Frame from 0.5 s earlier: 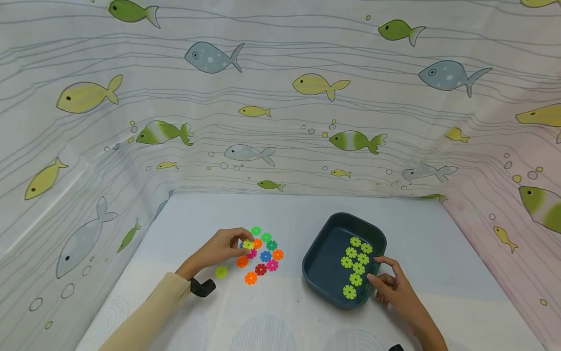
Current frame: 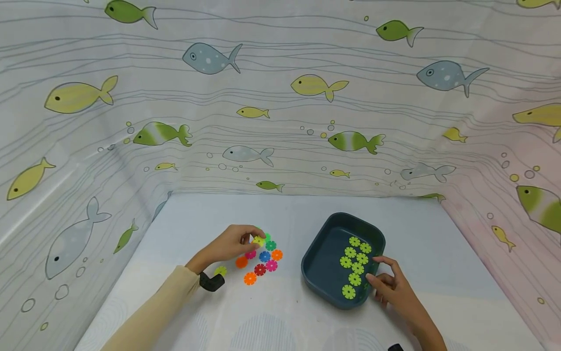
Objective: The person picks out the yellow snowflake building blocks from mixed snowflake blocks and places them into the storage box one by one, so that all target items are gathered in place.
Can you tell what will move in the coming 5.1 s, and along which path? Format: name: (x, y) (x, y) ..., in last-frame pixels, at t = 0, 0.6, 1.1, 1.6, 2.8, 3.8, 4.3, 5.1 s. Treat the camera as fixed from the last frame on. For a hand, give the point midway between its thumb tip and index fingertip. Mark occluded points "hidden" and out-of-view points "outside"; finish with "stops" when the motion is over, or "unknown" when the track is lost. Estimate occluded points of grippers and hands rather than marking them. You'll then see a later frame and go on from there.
yellow snowflake block: (259, 242) (270, 245) (281, 244) (291, 244) (316, 250) (331, 256) (340, 261) (347, 270)
left hand: (256, 245) (266, 248) (277, 248) (289, 248) (314, 253) (330, 259) (338, 263) (344, 273)

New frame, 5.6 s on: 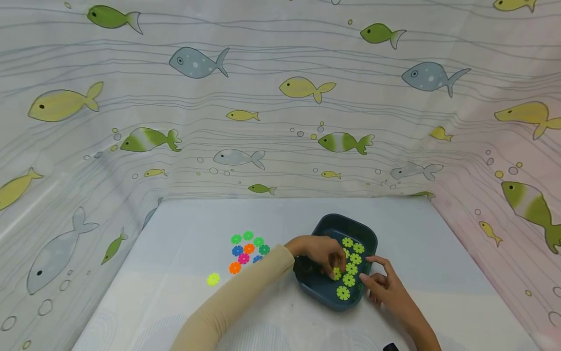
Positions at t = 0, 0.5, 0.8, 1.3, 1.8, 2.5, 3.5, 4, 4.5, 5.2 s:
left hand: (334, 277) (334, 277) (333, 277) (333, 277) (335, 272) (326, 265) (287, 263) (266, 267) (246, 268) (225, 266)

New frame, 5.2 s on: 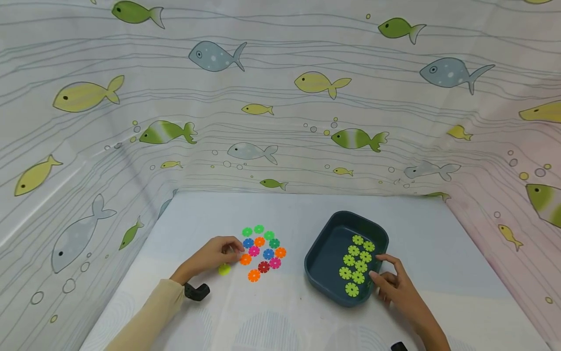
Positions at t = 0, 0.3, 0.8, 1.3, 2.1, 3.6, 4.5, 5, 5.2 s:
yellow snowflake block: (224, 270) (224, 270) (224, 270) (226, 265) (229, 260) (258, 245) (273, 242) (282, 240) (287, 240)
left hand: (236, 256) (232, 259) (223, 267) (221, 268) (227, 262) (254, 249) (270, 244) (280, 244) (283, 244)

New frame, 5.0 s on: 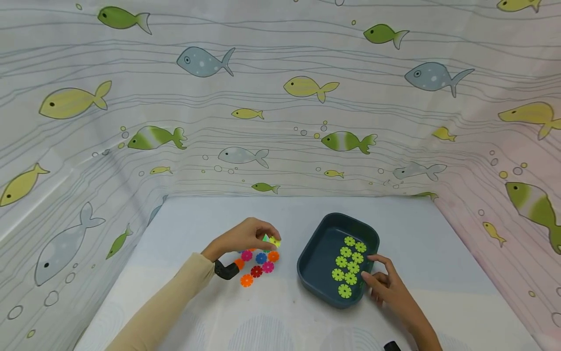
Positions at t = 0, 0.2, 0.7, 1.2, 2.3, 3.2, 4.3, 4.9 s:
yellow snowflake block: (274, 243) (279, 242) (289, 243) (301, 249) (325, 255) (330, 269) (332, 280) (332, 284)
left hand: (272, 247) (275, 247) (285, 247) (297, 252) (323, 258) (328, 273) (331, 284) (329, 286)

